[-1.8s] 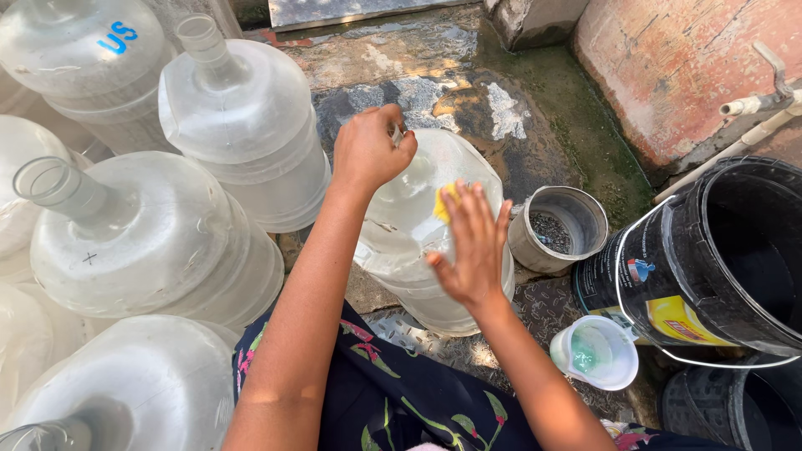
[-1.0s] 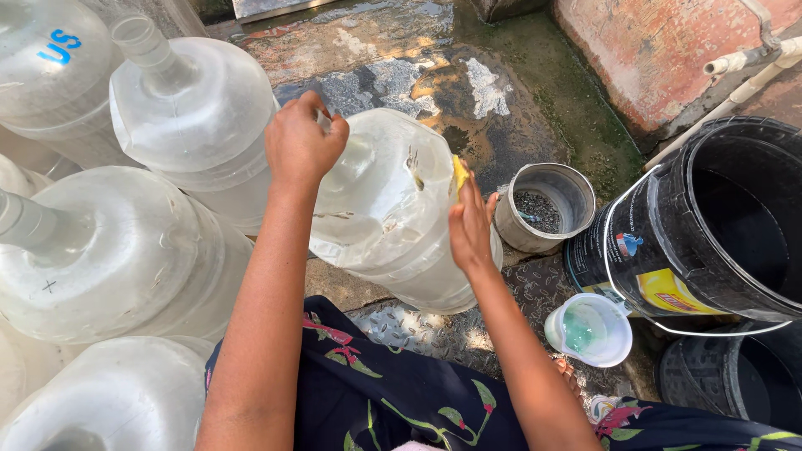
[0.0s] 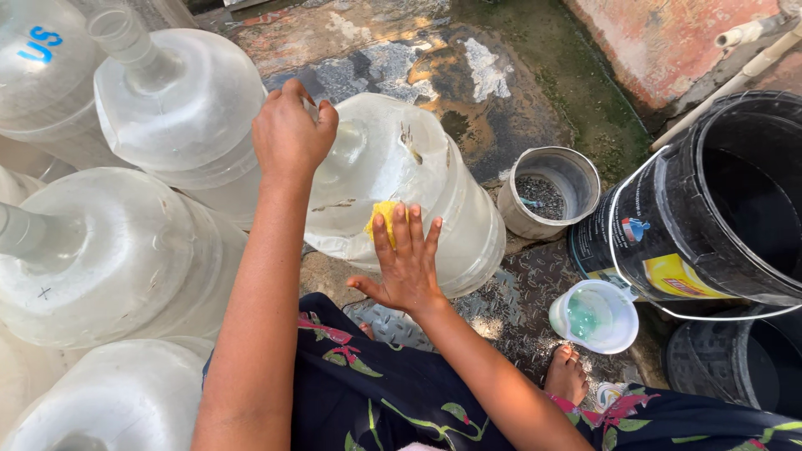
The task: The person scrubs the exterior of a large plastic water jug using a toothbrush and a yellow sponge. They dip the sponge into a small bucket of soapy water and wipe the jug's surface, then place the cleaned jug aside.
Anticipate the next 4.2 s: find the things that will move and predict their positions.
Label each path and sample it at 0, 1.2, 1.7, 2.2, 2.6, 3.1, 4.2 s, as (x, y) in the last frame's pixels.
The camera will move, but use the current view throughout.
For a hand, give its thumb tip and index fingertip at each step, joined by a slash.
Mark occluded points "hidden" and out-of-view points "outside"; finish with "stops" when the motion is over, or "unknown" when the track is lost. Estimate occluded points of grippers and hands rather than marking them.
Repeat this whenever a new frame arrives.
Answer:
yellow sponge: (386, 220) (457, 200) (495, 221) (509, 225) (505, 234) (499, 245) (460, 254)
left hand: (323, 107)/(304, 104) (318, 104)/(306, 103) (315, 107)/(304, 104) (309, 110)/(303, 104) (307, 108)/(296, 106) (309, 109)/(298, 106) (319, 110)/(312, 102)
right hand: (355, 286)/(387, 227) (468, 255)/(470, 201) (496, 231)/(498, 209) (522, 231)/(513, 226) (541, 259)/(483, 249) (496, 243)/(504, 242) (464, 260)/(464, 252)

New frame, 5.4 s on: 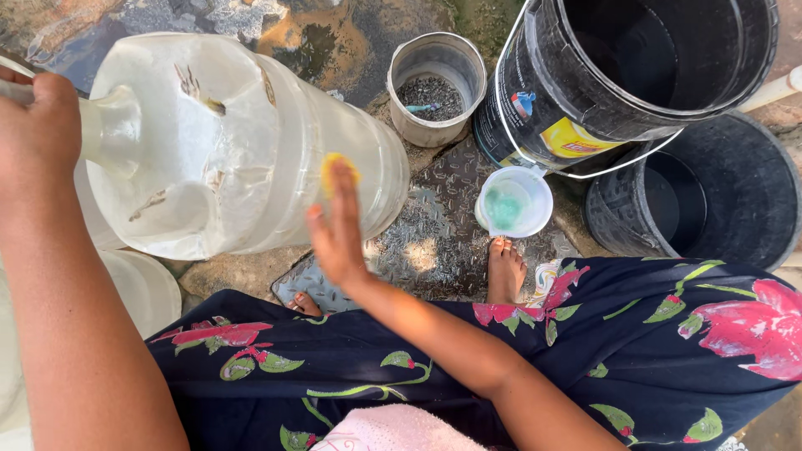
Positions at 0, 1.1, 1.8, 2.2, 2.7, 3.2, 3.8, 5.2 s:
large clear plastic water jug: (244, 150) (239, 151) (251, 147) (268, 146) (264, 155) (268, 157) (257, 158) (255, 151)
yellow sponge: (337, 173) (395, 150) (402, 147) (307, 160) (309, 156) (312, 150) (298, 136) (282, 205)
left hand: (44, 94)/(36, 92) (11, 82)/(26, 81) (30, 100)/(19, 93) (41, 99)/(38, 95) (32, 101)/(20, 99) (100, 107)/(55, 114) (79, 112)/(44, 117) (82, 108)/(45, 116)
right hand: (313, 211)/(336, 168) (383, 158)/(396, 135) (393, 152)/(405, 132) (295, 234)/(312, 160) (439, 181)/(396, 190) (303, 213)/(318, 151) (297, 202)/(306, 138) (272, 278)/(290, 211)

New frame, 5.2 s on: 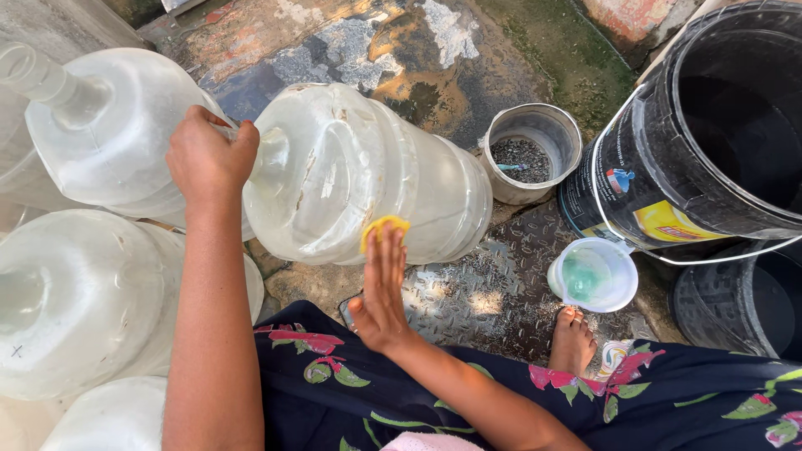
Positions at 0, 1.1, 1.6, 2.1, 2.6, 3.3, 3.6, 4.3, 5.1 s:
large clear plastic water jug: (366, 178) (372, 187) (368, 189) (359, 195) (348, 222) (335, 209) (340, 203) (417, 232) (353, 230)
yellow sponge: (383, 231) (470, 207) (380, 151) (377, 176) (300, 127) (461, 215) (490, 217) (554, 220) (448, 191)
left hand: (246, 128)/(219, 131) (270, 137)/(224, 125) (264, 137)/(245, 139) (262, 137)/(247, 136) (259, 129)/(252, 139) (223, 151)/(218, 151) (185, 174)/(181, 178) (292, 190)/(283, 206) (416, 202)/(403, 172)
right hand: (365, 296)/(388, 236) (455, 231)/(470, 200) (394, 221)/(396, 152) (364, 267)/(385, 189) (278, 176)/(299, 137) (441, 237)/(465, 210) (483, 204)/(478, 203) (517, 213)/(540, 215) (449, 220)/(454, 190)

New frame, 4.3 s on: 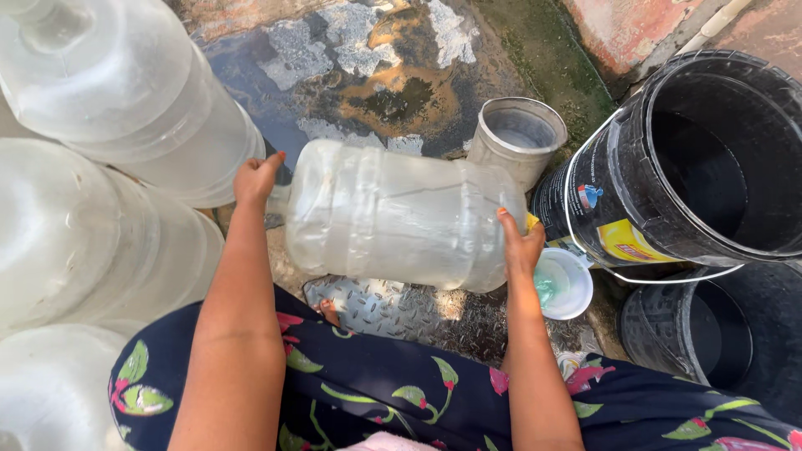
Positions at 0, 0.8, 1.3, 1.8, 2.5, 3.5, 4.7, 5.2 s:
large clear plastic water jug: (401, 215) (339, 203) (338, 192) (341, 193) (342, 191) (341, 187) (373, 208) (376, 207)
yellow sponge: (533, 222) (437, 180) hidden hidden (440, 148) hidden (563, 264) (538, 280)
left hand: (282, 156)/(270, 172) (406, 184)/(396, 153) (405, 175)/(397, 147) (405, 177)/(398, 148) (404, 180)/(398, 149) (400, 176)/(395, 146) (445, 200)/(444, 168) (447, 200)/(444, 169)
right hand: (499, 210)/(521, 216) (434, 207)/(443, 180) (453, 212)/(438, 216) (463, 189)/(439, 197) (468, 131)/(436, 143) (456, 216)/(435, 223) (566, 258)/(563, 250) (539, 281)/(545, 270)

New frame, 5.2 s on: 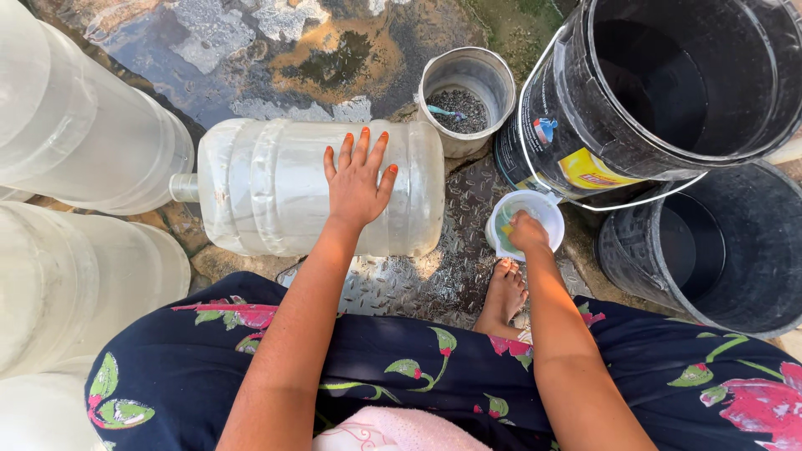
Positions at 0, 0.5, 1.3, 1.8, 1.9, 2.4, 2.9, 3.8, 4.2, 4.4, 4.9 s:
large clear plastic water jug: (318, 188) (320, 194) (321, 198) (321, 196) (321, 196) (323, 197) (325, 194) (317, 197) (311, 211) stops
yellow sponge: (509, 229) (483, 199) (411, 171) (402, 172) (404, 175) (414, 178) (419, 226) (411, 164) (430, 158) (439, 156) (436, 162)
left hand: (392, 167)/(383, 134) (404, 181)/(395, 145) (410, 184)/(394, 185) (389, 169)/(391, 152) (392, 174)/(390, 153) (401, 184)/(406, 166) (391, 167)/(382, 139) (374, 171)/(377, 156) (375, 202)/(363, 168) (375, 197)/(360, 163) (377, 189)/(362, 157)
right hand: (510, 230)/(515, 218) (496, 188)/(482, 170) (419, 160)/(412, 146) (422, 181)/(413, 166) (425, 187)/(417, 175) (436, 198)/(426, 171) (405, 269)/(404, 227) (408, 197)/(410, 165) (473, 157)/(428, 165) (476, 161)/(432, 158) (476, 161)/(434, 152)

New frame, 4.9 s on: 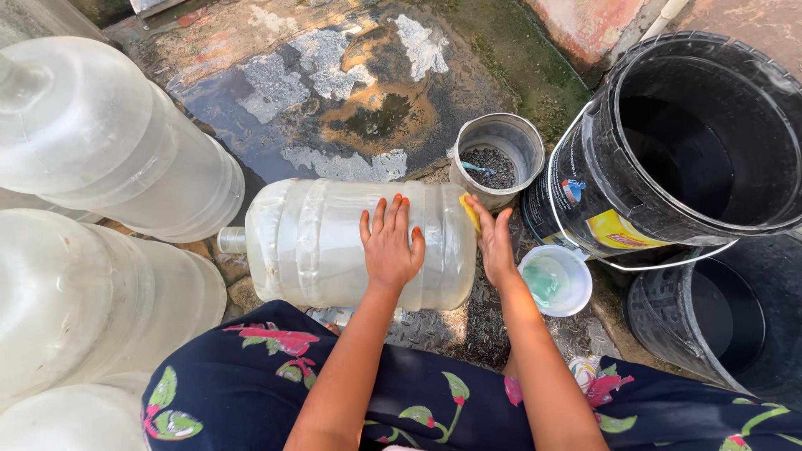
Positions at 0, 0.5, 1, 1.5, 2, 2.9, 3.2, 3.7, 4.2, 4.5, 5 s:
large clear plastic water jug: (356, 244) (358, 246) (356, 242) (357, 237) (352, 256) (358, 238) (357, 238) (357, 232) (361, 237) (364, 220) (365, 228)
yellow sponge: (470, 210) (472, 247) (474, 277) (451, 231) (454, 198) (424, 257) (456, 202) (409, 263) (456, 214) (423, 291) hidden
left hand: (414, 232)/(403, 201) (415, 234)/(402, 204) (414, 229)/(402, 200) (416, 222)/(405, 191) (418, 263)/(412, 227) (415, 218)/(416, 194) (409, 222)/(415, 199) (411, 214)/(415, 194) (414, 226)/(416, 208) (423, 197)/(423, 190) (418, 218)/(423, 201)
right hand: (509, 213)/(467, 200) (508, 223)/(459, 245) (488, 234)/(464, 252) (429, 278)/(450, 234) (444, 201)/(458, 188) (431, 288)/(423, 260) (480, 183)/(447, 195) (426, 295)/(410, 258) (493, 204)/(451, 212) (423, 356)/(405, 298) (517, 216)/(467, 217)

